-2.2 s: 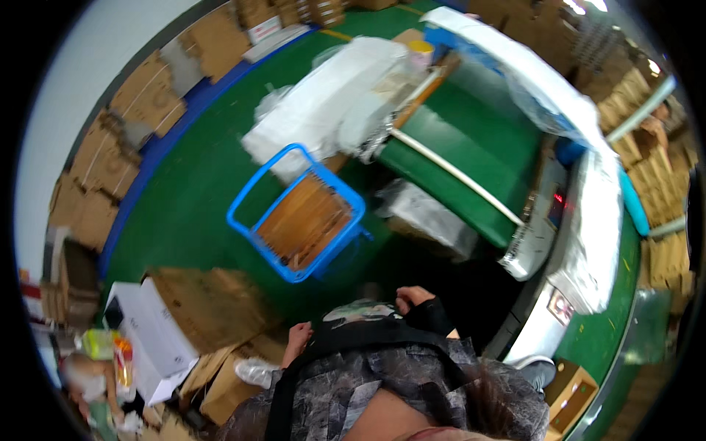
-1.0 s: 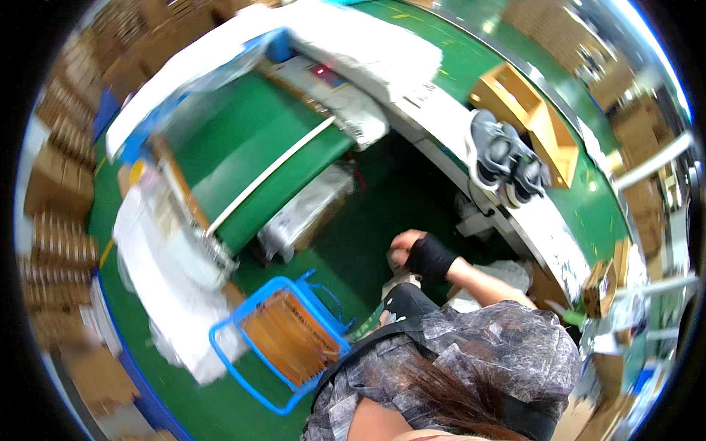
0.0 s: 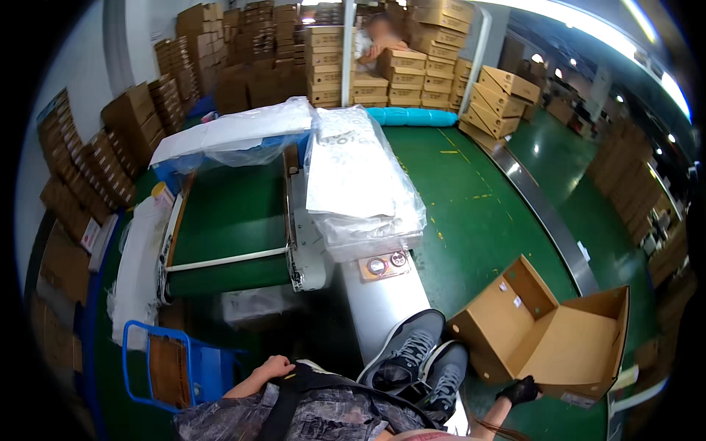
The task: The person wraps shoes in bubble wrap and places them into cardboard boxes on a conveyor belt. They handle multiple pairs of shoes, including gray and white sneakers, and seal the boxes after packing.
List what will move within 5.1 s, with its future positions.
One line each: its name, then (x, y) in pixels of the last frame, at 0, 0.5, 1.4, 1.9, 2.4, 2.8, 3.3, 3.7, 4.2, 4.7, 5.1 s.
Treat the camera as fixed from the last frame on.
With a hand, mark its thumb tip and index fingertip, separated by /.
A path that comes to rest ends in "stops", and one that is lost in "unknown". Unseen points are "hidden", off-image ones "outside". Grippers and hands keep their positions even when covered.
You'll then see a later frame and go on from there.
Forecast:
brown cardboard shoe box with hinged lid: (537, 336) (545, 316) (514, 345) (535, 335) (525, 323) (522, 353) (539, 338) (524, 350) (535, 359) (527, 356) (525, 347)
left hand: (295, 366)/(289, 367) (307, 356)/(302, 354) (313, 358)/(309, 358) (322, 349)/(317, 349) (307, 357)/(303, 357) (314, 354)/(309, 354) (309, 352)/(304, 351) (312, 355)/(309, 354) (304, 349)/(301, 348) (316, 354)/(312, 352) (403, 361)/(410, 345)
right hand: (532, 377)/(543, 381) (506, 374)/(527, 371) (503, 410)/(502, 404) (521, 388)/(530, 390) (503, 383)/(524, 383) (509, 404)/(511, 396) (505, 390)/(517, 395) (506, 405)/(507, 402) (497, 400)/(500, 402) (500, 408)/(500, 407) (505, 406)/(503, 402)

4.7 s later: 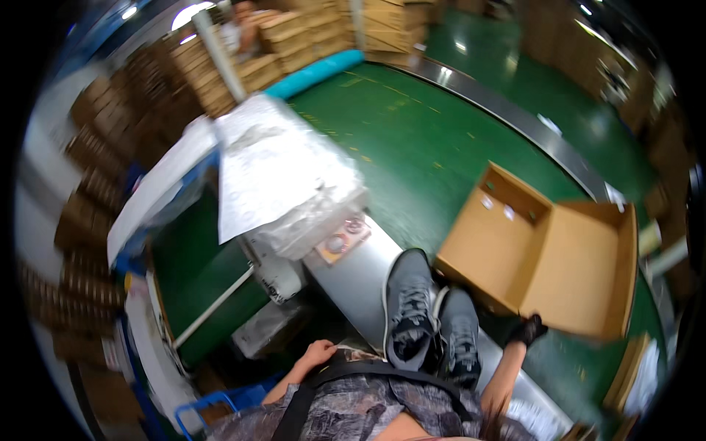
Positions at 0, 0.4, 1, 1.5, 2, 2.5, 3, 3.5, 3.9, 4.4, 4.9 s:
brown cardboard shoe box with hinged lid: (535, 256) (535, 245) (537, 247) (533, 245) (536, 240) (536, 237) (494, 199) (503, 196) (499, 192) (495, 189) (494, 189)
left hand: (336, 347)/(333, 347) (399, 330)/(403, 305) (387, 315)/(388, 327) (383, 331)/(383, 341) (380, 331)/(381, 341) (348, 278)/(347, 271) (454, 260)/(444, 216) (475, 242)/(485, 202) (476, 240)/(483, 202) (470, 240)/(474, 204) (468, 241)/(471, 208)
right hand: (537, 310)/(537, 308) (541, 306)/(537, 303) (546, 306)/(545, 301) (529, 287)/(525, 286) (514, 261)/(512, 257) (520, 254)/(517, 249) (542, 242)/(542, 223) (552, 234)/(561, 213) (550, 229)/(560, 211) (545, 225)/(554, 210) (544, 231)/(553, 213)

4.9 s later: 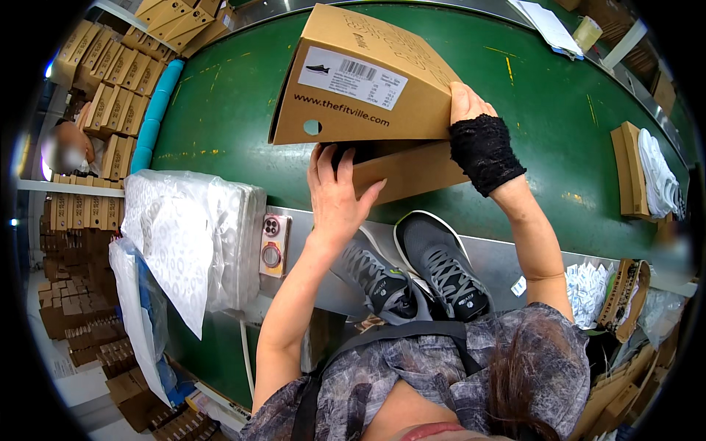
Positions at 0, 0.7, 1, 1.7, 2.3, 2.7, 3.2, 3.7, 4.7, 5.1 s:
brown cardboard shoe box with hinged lid: (371, 101) (454, 135) stops
small green sticker: hidden hidden hidden hidden hidden hidden hidden hidden (601, 360) (604, 241)
left hand: (376, 182)/(352, 150) (375, 225)/(352, 205) (324, 307)/(305, 298) (329, 295)/(323, 280) (430, 277)/(430, 261) (479, 295)/(477, 285) (531, 292)/(531, 285) (593, 327)/(600, 324) (582, 350)/(588, 353) (581, 259)/(588, 248)
right hand: (458, 114)/(457, 87) (504, 193)/(496, 189) (490, 219)/(485, 213) (511, 302)/(513, 297) (620, 320)/(622, 317) (614, 300)/(617, 297) (601, 348)/(601, 346) (581, 329)/(578, 325) (603, 365)/(605, 365) (606, 241)/(605, 237)

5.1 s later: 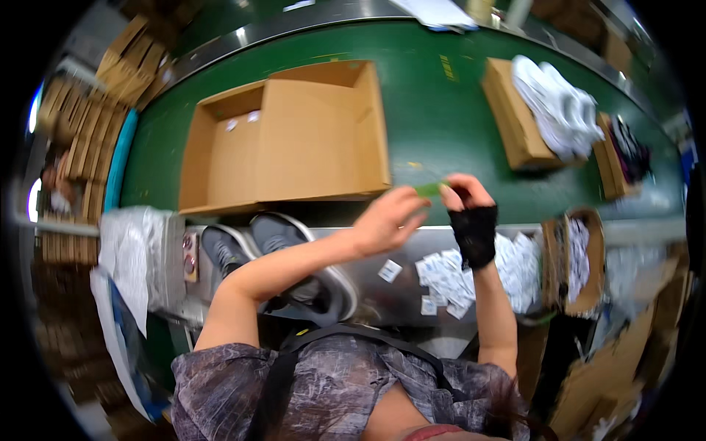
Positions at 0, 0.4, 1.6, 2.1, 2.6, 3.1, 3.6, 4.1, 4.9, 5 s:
small green sticker: (430, 190) (277, 140) (270, 132) (270, 132) (270, 132) (270, 132) (270, 132) hidden hidden hidden
ring-patterned tissue paper sheet: (127, 265) (127, 265) (127, 265) (127, 265) (129, 278) (134, 268) (132, 255) (122, 267) (139, 255) (140, 255)
left hand: (418, 221)/(425, 207) (264, 155)/(246, 151) (214, 216)/(206, 208) (181, 338)/(154, 335) (148, 301)/(144, 294) (149, 280)/(150, 278) (178, 261)/(172, 243) (123, 284)/(120, 280) (116, 309)/(115, 312) (116, 309)/(115, 311)
right hand: (442, 190)/(444, 185) (286, 132)/(288, 132) (342, 198)/(341, 193) (229, 213)/(228, 208) (149, 266)/(145, 261) (178, 278)/(177, 266) (172, 270)/(170, 267) (139, 284)/(127, 274) (159, 259)/(149, 247) (158, 259)/(149, 247)

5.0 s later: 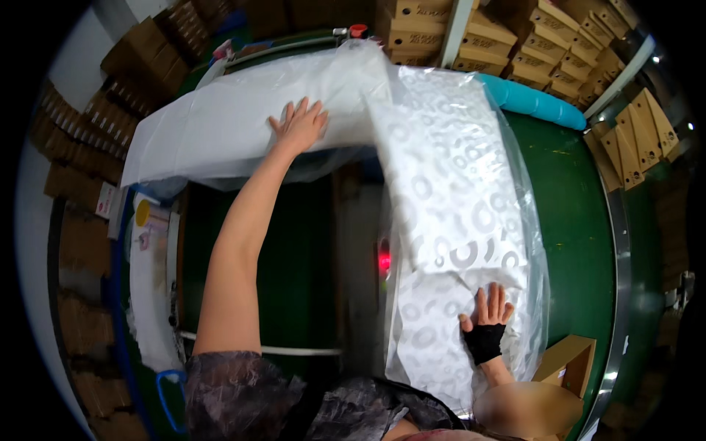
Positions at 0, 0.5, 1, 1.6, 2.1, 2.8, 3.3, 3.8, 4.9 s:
ring-patterned tissue paper sheet: (452, 226) (425, 219) (410, 303) (487, 230) (457, 267) (436, 307) (441, 284) (437, 281) (420, 278)
large clear plastic bag: (483, 232) (483, 232) (483, 232) (483, 232) (483, 232) (492, 280) (491, 243) (466, 225) (459, 255)
left hand: (322, 121)/(315, 108) (317, 131)/(316, 122) (447, 229)/(444, 185) (405, 215)/(397, 193) (442, 250)/(445, 218) (397, 248)/(402, 247) (489, 260)/(499, 243) (444, 253)/(462, 244) (283, 105)/(270, 95)
right hand: (461, 318)/(480, 293) (472, 304)/(499, 278) (462, 318)/(475, 304) (497, 229)/(481, 230) (479, 241)/(473, 232) (530, 267)/(535, 255) (536, 250)/(540, 241) (468, 275)/(472, 250) (454, 300)/(463, 273)

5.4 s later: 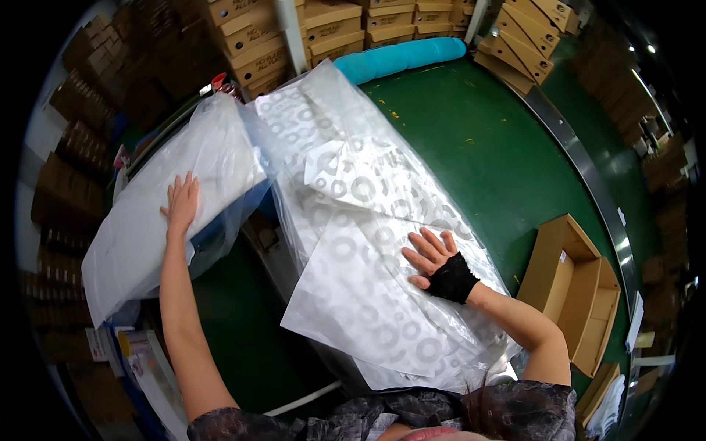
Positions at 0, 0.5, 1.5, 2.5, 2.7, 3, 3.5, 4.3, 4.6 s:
brown cardboard shoe box with hinged lid: (574, 292) (574, 292) (574, 292) (574, 292) (574, 292) (570, 296) (588, 332) (618, 320) (618, 320)
plain white tissue paper sheet: (171, 204) (168, 197) (348, 355) (392, 368) (394, 369) (393, 375) (450, 426) (564, 363) (562, 343)
left hand: (198, 181)/(190, 172) (147, 180)/(158, 179) (478, 351)/(485, 331) (446, 334)/(459, 331) (447, 337)/(461, 335) (447, 333)/(460, 331) (495, 361)/(500, 363) (544, 383)/(565, 362) (520, 325)/(520, 289)
right hand: (415, 276)/(409, 249) (417, 277)/(412, 251) (477, 347)/(481, 324) (522, 348)/(528, 333) (521, 348)/(528, 335) (523, 340)/(525, 332) (513, 364)/(528, 345) (602, 348)/(595, 341) (606, 338)/(602, 332)

